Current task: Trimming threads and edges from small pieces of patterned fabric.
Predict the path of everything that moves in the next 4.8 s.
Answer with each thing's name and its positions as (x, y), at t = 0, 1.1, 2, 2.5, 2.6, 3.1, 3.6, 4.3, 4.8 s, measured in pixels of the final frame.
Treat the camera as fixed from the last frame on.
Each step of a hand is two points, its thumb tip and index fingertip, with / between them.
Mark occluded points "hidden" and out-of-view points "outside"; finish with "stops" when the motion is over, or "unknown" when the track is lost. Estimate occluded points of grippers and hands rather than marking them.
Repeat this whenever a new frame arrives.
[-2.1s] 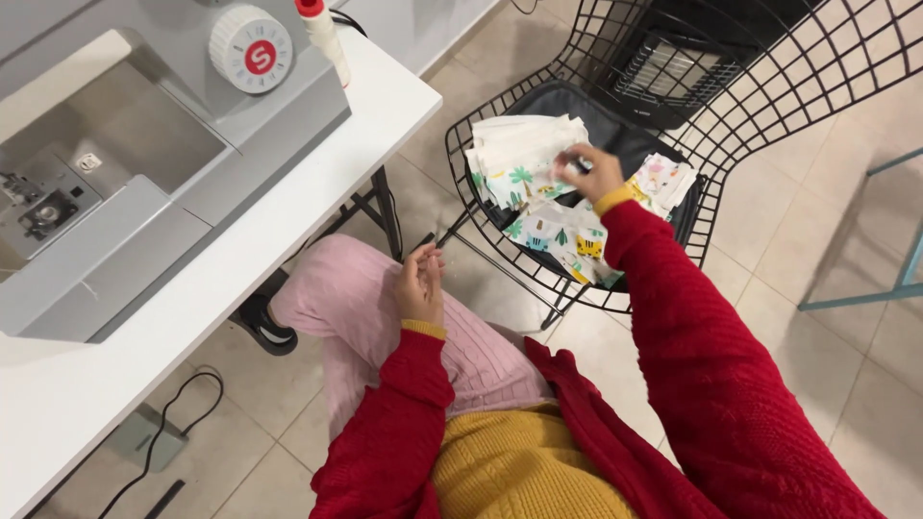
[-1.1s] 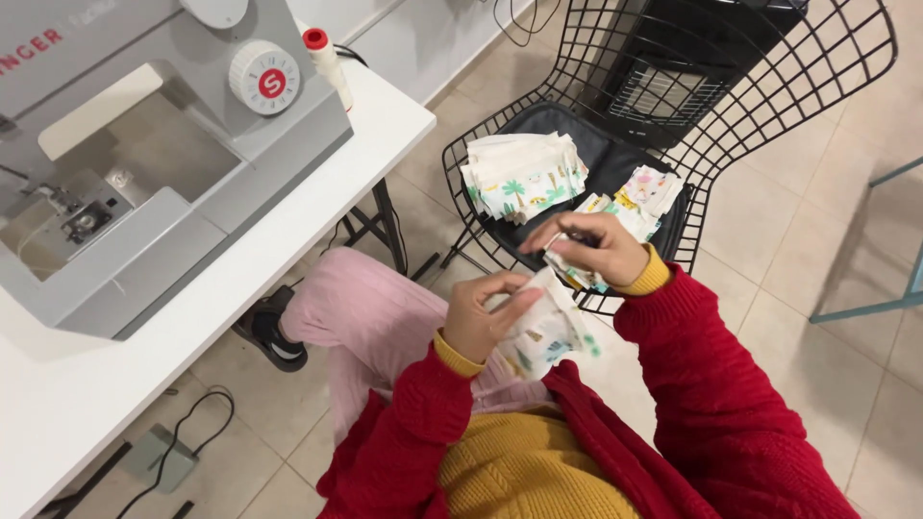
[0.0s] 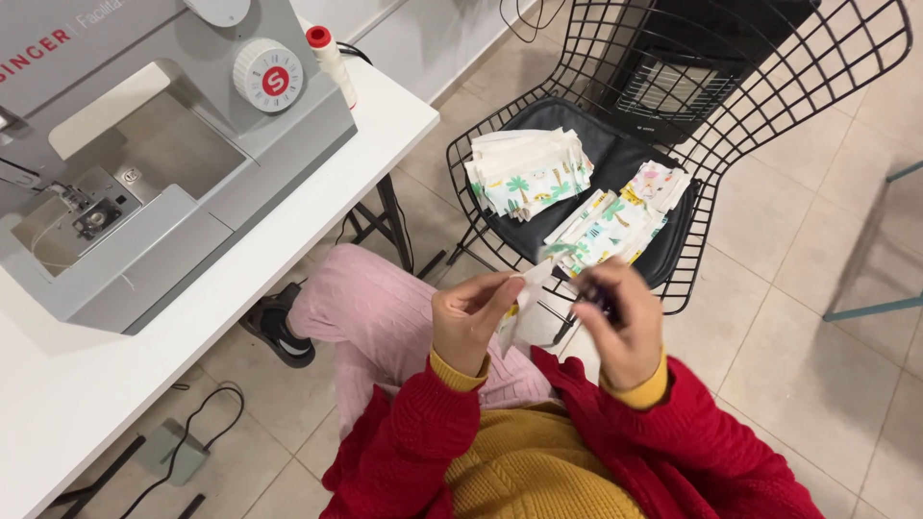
black thread snips: (594, 297) (563, 313) (550, 304) (552, 304) (552, 305) (558, 305) (585, 325) (559, 310) (561, 311)
left hand: (515, 287)/(519, 279) (515, 295)/(519, 283) (524, 297)/(532, 287) (529, 299)/(535, 286) (529, 300)/(535, 289) (520, 296)/(526, 280) (531, 303)/(537, 292) (528, 297)/(530, 280) (528, 294)/(528, 277)
right hand: (568, 306)/(580, 278) (542, 318)/(556, 312) (535, 306)/(546, 310) (543, 305)/(547, 313) (543, 309)/(548, 315) (553, 312)/(557, 323) (552, 305)/(555, 286) (548, 318)/(554, 317) (548, 319)/(558, 319)

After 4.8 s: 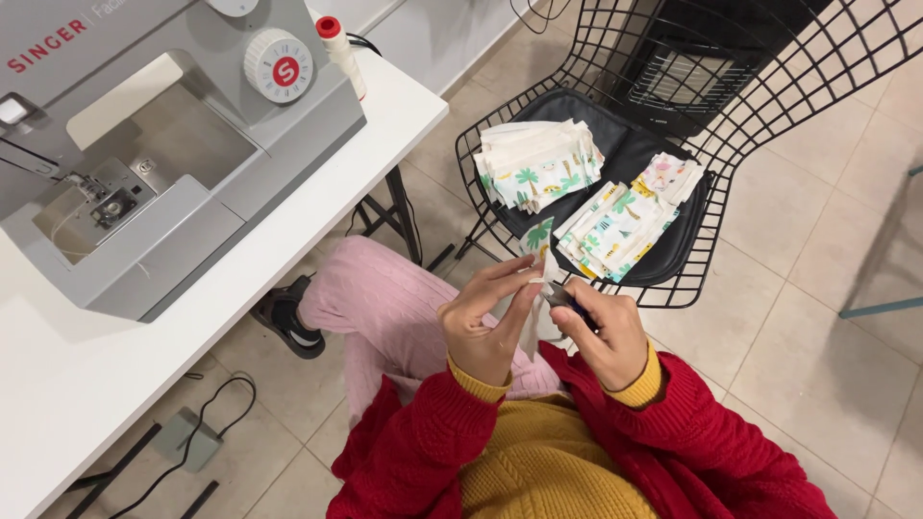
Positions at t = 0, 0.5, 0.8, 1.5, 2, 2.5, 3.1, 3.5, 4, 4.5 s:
black thread snips: (568, 301) (599, 271) (561, 295) (565, 299) (568, 302) (593, 297) (624, 258) (569, 277) (567, 295) (551, 307)
white fabric piece with palm and tiger print: (537, 277) (540, 291) (540, 293) (553, 290) (553, 293) (549, 309) (530, 299) (523, 315) stops
left hand: (535, 284)/(535, 267) (536, 286)/(537, 270) (531, 281)/(535, 268) (545, 291)/(549, 279) (543, 291)/(550, 278) (544, 286)/(536, 257) (516, 292)/(513, 289) (518, 301)/(516, 291) (510, 294)/(513, 277) (514, 297)/(521, 284)
right hand: (555, 310)/(565, 310) (592, 279)/(585, 305) (551, 306)/(558, 314) (561, 302)/(561, 319) (564, 308)/(552, 306) (558, 295)/(567, 269) (599, 250)/(597, 226) (534, 278)/(539, 273) (550, 299)/(552, 282) (565, 290)/(538, 327)

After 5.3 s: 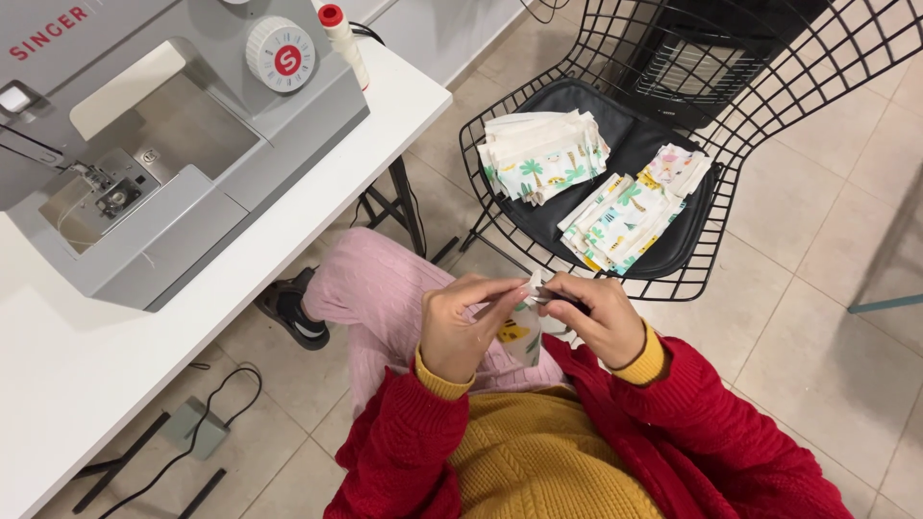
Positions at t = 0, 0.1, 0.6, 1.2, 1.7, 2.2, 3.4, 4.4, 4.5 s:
black thread snips: (558, 298) (558, 298) (559, 295) (561, 298) (559, 297) (549, 299) (580, 286) (512, 110) (534, 88)
white fabric piece with palm and tiger print: (522, 320) (522, 317) (528, 316) (525, 314) (525, 313) (524, 314) (531, 324) (482, 146) (489, 134)
left hand: (521, 297)/(520, 277) (520, 296)/(520, 276) (524, 296)/(521, 280) (524, 296)/(519, 282) (526, 294)/(522, 283) (530, 297)/(527, 284) (528, 301)/(526, 291) (462, 248)/(462, 236) (460, 249)/(461, 237)
right hand: (547, 301)/(545, 304) (544, 304)/(546, 298) (550, 296)/(550, 304) (551, 299)/(549, 306) (551, 296)/(552, 312) (559, 292)/(565, 325) (556, 315)/(540, 268) (485, 115)/(498, 105) (509, 94)/(519, 80)

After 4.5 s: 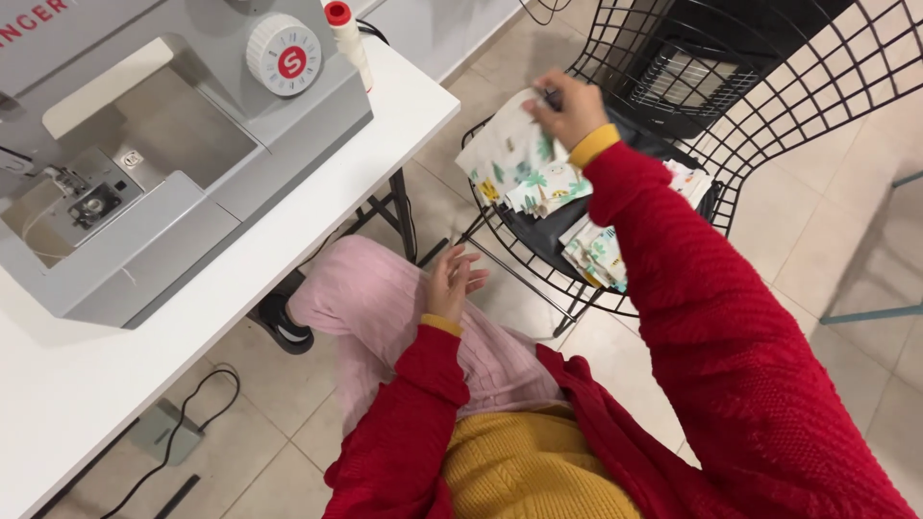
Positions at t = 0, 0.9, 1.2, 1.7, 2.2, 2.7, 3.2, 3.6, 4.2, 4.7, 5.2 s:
black thread snips: (551, 98) (622, 255) (663, 218) (578, 351) (612, 300) (613, 298) (618, 299) (614, 298) (554, 327) (555, 323) (562, 329)
white fabric piece with palm and tiger print: (508, 148) (564, 172) stops
white fabric piece with blue and yellow tiger print: (598, 254) (638, 236) (642, 239) (535, 311) (571, 329) (566, 339) (570, 349) (571, 348) (544, 337) (548, 341) (550, 343)
left hand: (463, 260)/(463, 246) (472, 263)/(475, 250) (522, 276)/(548, 286) (507, 269)/(511, 258) (556, 309)/(547, 296) (566, 317)/(557, 298) (567, 320)/(568, 312) (560, 318)/(563, 311) (533, 300)/(544, 294) (538, 303)/(550, 299) (546, 312)/(550, 307)
right hand: (524, 103)/(535, 89) (602, 262)/(616, 255) (639, 217)/(647, 210) (581, 358)/(571, 342) (578, 302)/(582, 293) (580, 304)/(577, 301) (581, 308)/(588, 309) (580, 309)/(585, 308) (547, 348)/(546, 348) (556, 336)/(549, 346) (580, 325)/(564, 353)

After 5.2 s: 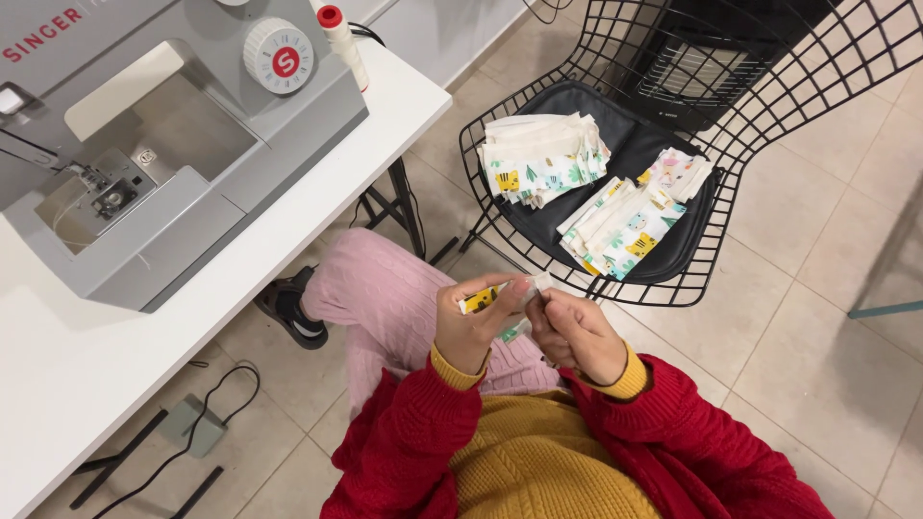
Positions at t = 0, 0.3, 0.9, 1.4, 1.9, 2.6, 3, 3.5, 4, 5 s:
black thread snips: (541, 306) (543, 308) (550, 310) (550, 311) (578, 322) (576, 284) (621, 246) (581, 287) (606, 271) (542, 309)
white fabric piece with blue and yellow tiger print: (505, 301) (506, 304) (501, 307) (503, 308) (510, 313) (500, 301) (515, 255) (549, 308) (552, 296) (532, 275)
left hand: (520, 287)/(527, 284) (525, 290)/(534, 285) (531, 295)/(538, 286) (531, 296)/(538, 286) (518, 291)/(524, 287) (449, 270)/(459, 266) (435, 256)/(429, 236) (552, 296)/(544, 282) (523, 279)/(522, 269) (502, 277)/(515, 273)
right hand: (557, 301)/(544, 330) (560, 298)/(549, 333) (569, 300)/(554, 336) (566, 301)/(551, 337) (540, 343)/(556, 338) (548, 301)/(549, 294) (586, 252)/(588, 247) (553, 297)/(561, 282) (569, 276)/(573, 274) (527, 320)/(526, 320)

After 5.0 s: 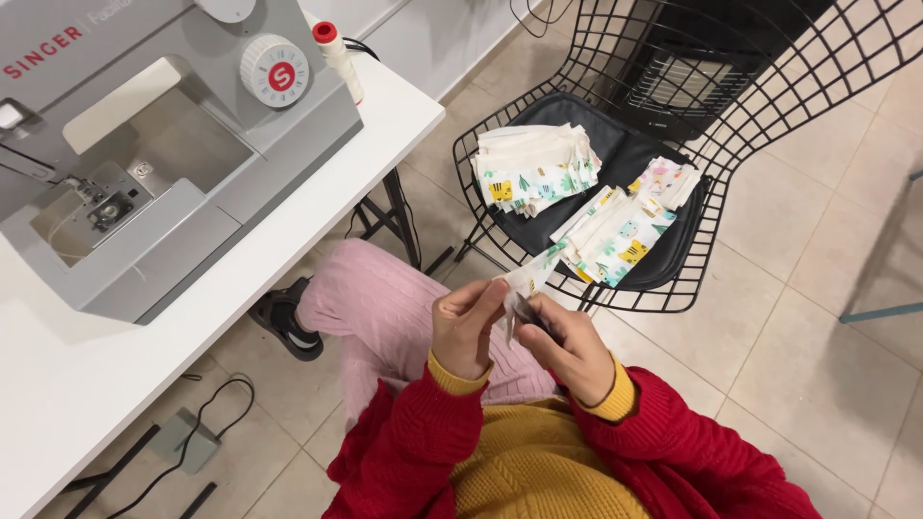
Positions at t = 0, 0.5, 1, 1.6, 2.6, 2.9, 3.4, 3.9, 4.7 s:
black thread snips: (535, 317) (531, 311) (533, 311) (536, 310) (568, 298) (611, 248) (681, 204) (676, 202) (578, 102)
white fabric piece with blue and yellow tiger print: (525, 284) (525, 292) (543, 291) (548, 291) (532, 312) (563, 318) (566, 264) (567, 258) (517, 157)
left hand: (496, 286)/(509, 282) (512, 297)/(520, 290) (521, 303)/(527, 291) (525, 303)/(530, 287) (512, 289)/(514, 288) (553, 345)/(547, 313) (496, 296)/(496, 290) (472, 279)/(491, 279) (495, 287)/(503, 279)
right hand: (520, 329)/(520, 329) (531, 321)/(527, 331) (545, 316)/(527, 332) (552, 313)/(536, 336) (558, 297)/(539, 281) (581, 250)/(573, 261) (650, 202)/(647, 215) (648, 196)/(644, 210) (560, 97)/(562, 117)

